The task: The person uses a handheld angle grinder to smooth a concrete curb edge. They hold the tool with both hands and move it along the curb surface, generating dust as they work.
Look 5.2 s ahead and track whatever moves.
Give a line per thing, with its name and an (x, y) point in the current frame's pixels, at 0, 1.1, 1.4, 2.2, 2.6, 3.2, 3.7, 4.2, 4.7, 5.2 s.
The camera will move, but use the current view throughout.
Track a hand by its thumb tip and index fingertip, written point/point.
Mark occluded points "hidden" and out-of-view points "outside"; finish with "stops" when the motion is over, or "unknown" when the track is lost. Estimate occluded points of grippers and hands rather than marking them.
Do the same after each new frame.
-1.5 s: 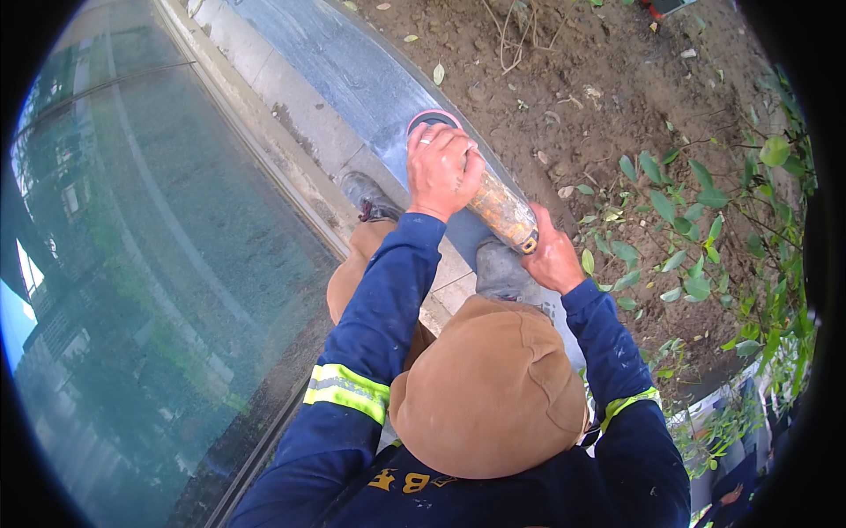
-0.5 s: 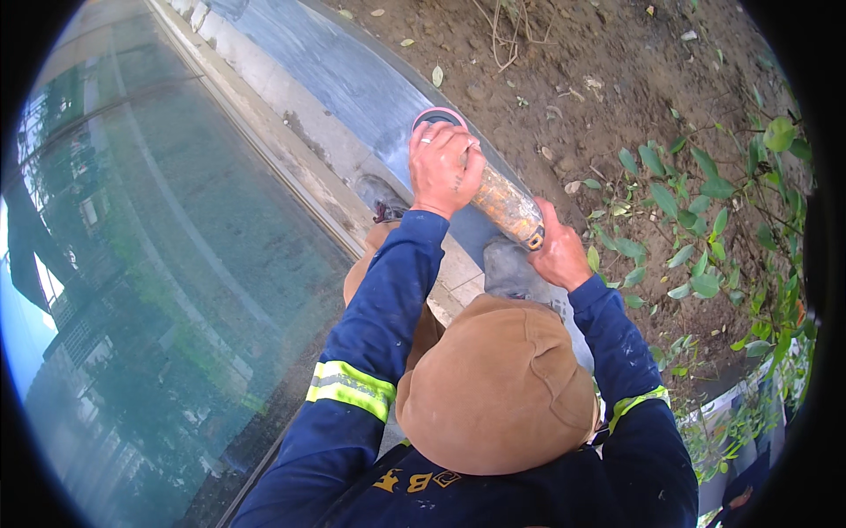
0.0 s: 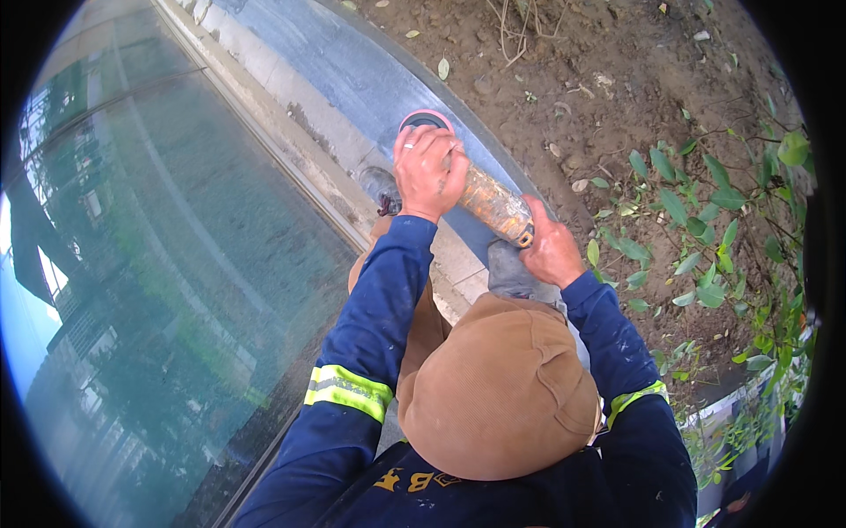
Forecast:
worn yellow angle grinder with pink-rimmed disc: (478, 187) (476, 181) (491, 165) (483, 169) (491, 172) (491, 176) (483, 189) (481, 186) (483, 174) (495, 172)
left hand: (458, 150)/(458, 146) (456, 139)/(457, 137) (472, 123)/(473, 120) (463, 128)/(463, 126) (473, 129)/(474, 127) (472, 135)/(475, 133) (462, 148)/(465, 146) (460, 146)/(459, 143) (461, 135)/(461, 132) (475, 133)/(476, 130)
right hand: (531, 246)/(525, 197) (527, 239)/(523, 192) (537, 229)/(536, 180) (533, 232)/(530, 185) (538, 235)/(537, 186) (536, 240)/(535, 192) (531, 248)/(528, 201) (532, 243)/(528, 195) (536, 236)/(531, 186) (544, 237)/(541, 190)

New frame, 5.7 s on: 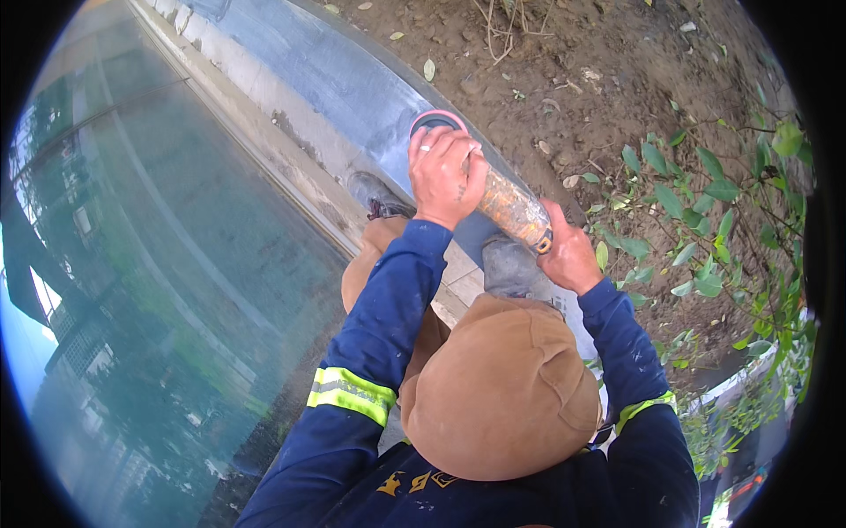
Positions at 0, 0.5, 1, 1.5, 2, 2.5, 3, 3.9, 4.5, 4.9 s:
worn yellow angle grinder with pink-rimmed disc: (494, 189) (489, 196) (464, 190) (458, 169) (422, 144) (498, 199) (432, 151) (449, 140) (478, 176) (448, 152)
left hand: (473, 150)/(475, 146) (468, 158)/(468, 154) (435, 151)/(436, 148) (437, 138)/(432, 136) (392, 114)/(391, 117) (474, 179)/(468, 177) (404, 122)/(401, 122) (427, 105)/(423, 109) (462, 143)/(457, 141) (426, 118)/(422, 120)
right hand: (543, 247)/(539, 200) (540, 251)/(534, 205) (524, 235)/(512, 190) (540, 224)/(522, 168) (499, 191)/(482, 138) (573, 247)/(557, 195) (510, 199)/(493, 145) (523, 198)/(508, 139) (547, 234)/(536, 176) (521, 210)/(508, 151)

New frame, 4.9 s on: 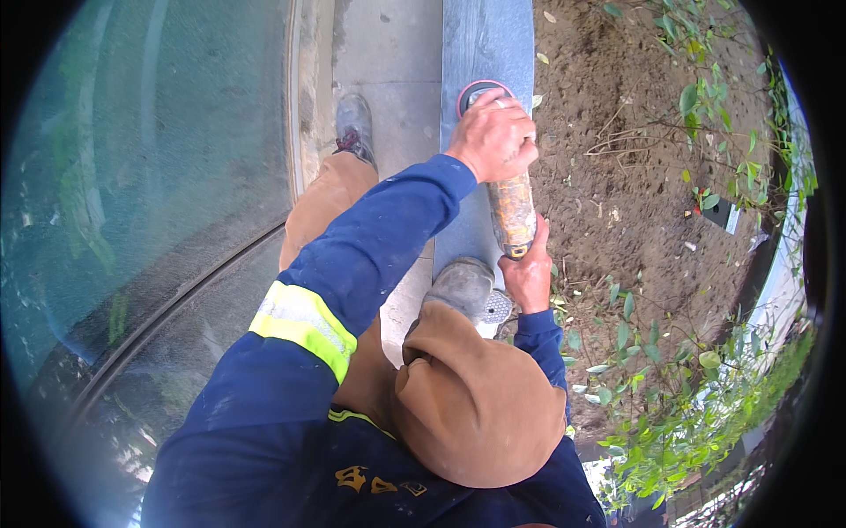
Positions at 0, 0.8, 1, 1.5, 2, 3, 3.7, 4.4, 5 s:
worn yellow angle grinder with pink-rimmed disc: (505, 174) (512, 172) (489, 160) (510, 180) (500, 187) (491, 199) (491, 197) (489, 193) (496, 188)
left hand: (529, 143)/(522, 139) (534, 139)/(528, 136) (505, 122)/(501, 120) (533, 153)/(528, 148) (523, 155)/(518, 142) (507, 164)/(506, 153) (507, 159)/(507, 149) (506, 158)/(505, 148) (521, 155)/(520, 145)
right hand: (507, 256)/(538, 212) (510, 254)/(541, 209) (495, 242)/(522, 195) (515, 263)/(543, 219) (513, 268)/(538, 222) (505, 278)/(531, 232) stops

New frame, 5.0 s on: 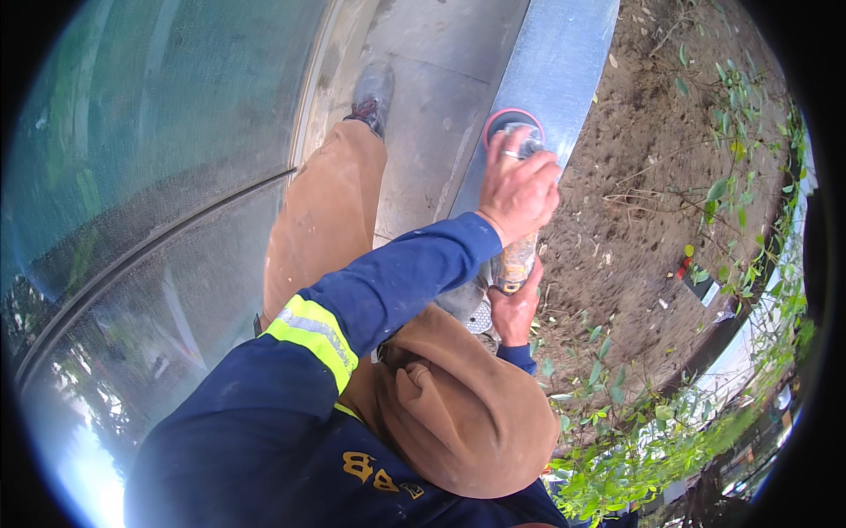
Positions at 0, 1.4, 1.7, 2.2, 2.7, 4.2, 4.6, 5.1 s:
worn yellow angle grinder with pink-rimmed disc: (516, 206) (520, 207) (524, 221) (535, 205) (527, 232) (518, 242) (544, 222) (518, 251)
left hand: (554, 185)/(555, 175) (555, 184)/(552, 176) (561, 208)/(558, 200) (573, 190)/(571, 182) (561, 222)/(561, 215) (553, 237)/(554, 231) (582, 216)/(582, 209) (551, 246)/(554, 240)
right hand: (495, 285)/(535, 251) (491, 281)/(532, 247) (496, 295)/(535, 263) (505, 280)/(544, 249) (497, 304)/(536, 273) (484, 314)/(523, 285) (504, 292)/(545, 266) (483, 319)/(522, 292)

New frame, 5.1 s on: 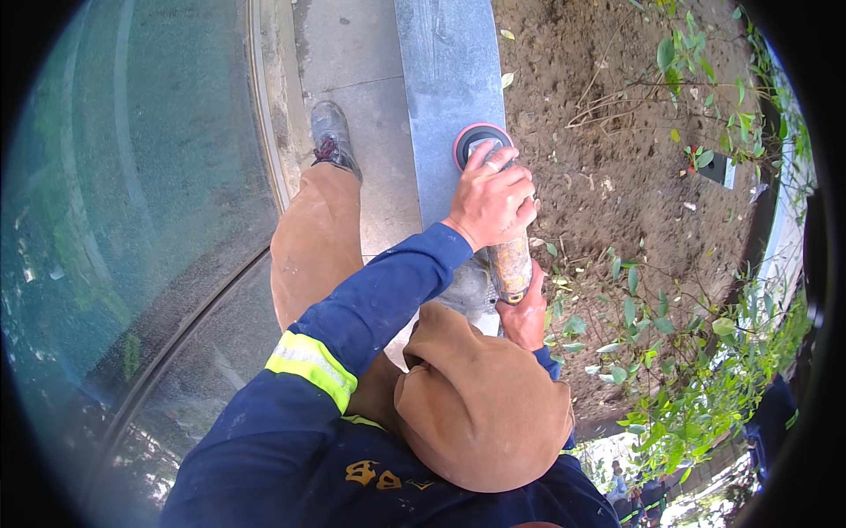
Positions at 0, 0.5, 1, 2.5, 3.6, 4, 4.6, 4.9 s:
worn yellow angle grinder with pink-rimmed disc: (502, 218) (519, 188) (506, 205) (518, 190) (515, 227) (498, 224) (504, 227) (503, 214)
left hand: (526, 199)/(526, 193) (548, 167)/(545, 162) (535, 185)/(532, 181) (547, 167)/(541, 160) (538, 212)/(534, 206) (520, 207)/(519, 202) (527, 210)/(525, 204) (527, 196)/(526, 190)
right hand: (502, 298)/(531, 256) (513, 272)/(544, 232) (507, 289)/(536, 246) (517, 271)/(547, 229) (518, 304)/(545, 263) (508, 302)/(534, 259) (510, 305)/(537, 263) (508, 295)/(535, 252)

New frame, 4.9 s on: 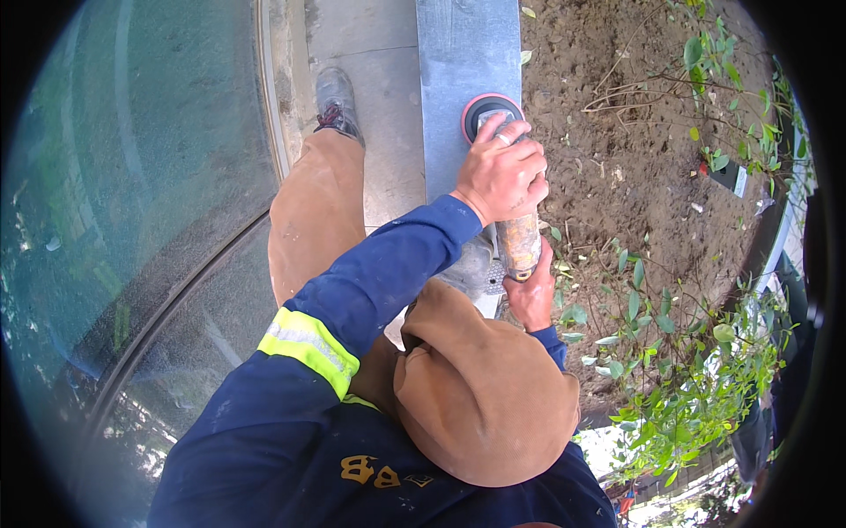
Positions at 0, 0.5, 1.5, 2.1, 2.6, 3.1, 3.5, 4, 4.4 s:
worn yellow angle grinder with pink-rimmed disc: (510, 193) (549, 218) (521, 181) (519, 182) (518, 174) (515, 164) (493, 192) (492, 160) (494, 164)
left hand: (537, 176)/(537, 169) (587, 222)/(580, 210) (557, 167)/(552, 160) (547, 166)/(548, 160) (547, 157)/(550, 152) (543, 142)/(546, 140) (515, 164)/(521, 161) (510, 125)/(517, 124) unknown
right hand: (508, 276)/(539, 235) (519, 297)/(561, 265) (512, 268)/(546, 226) (506, 268)/(542, 226) (506, 260)/(541, 219) (503, 248)/(536, 207) (482, 270)/(514, 228) (482, 245)/(512, 199) (493, 247)/(523, 204)

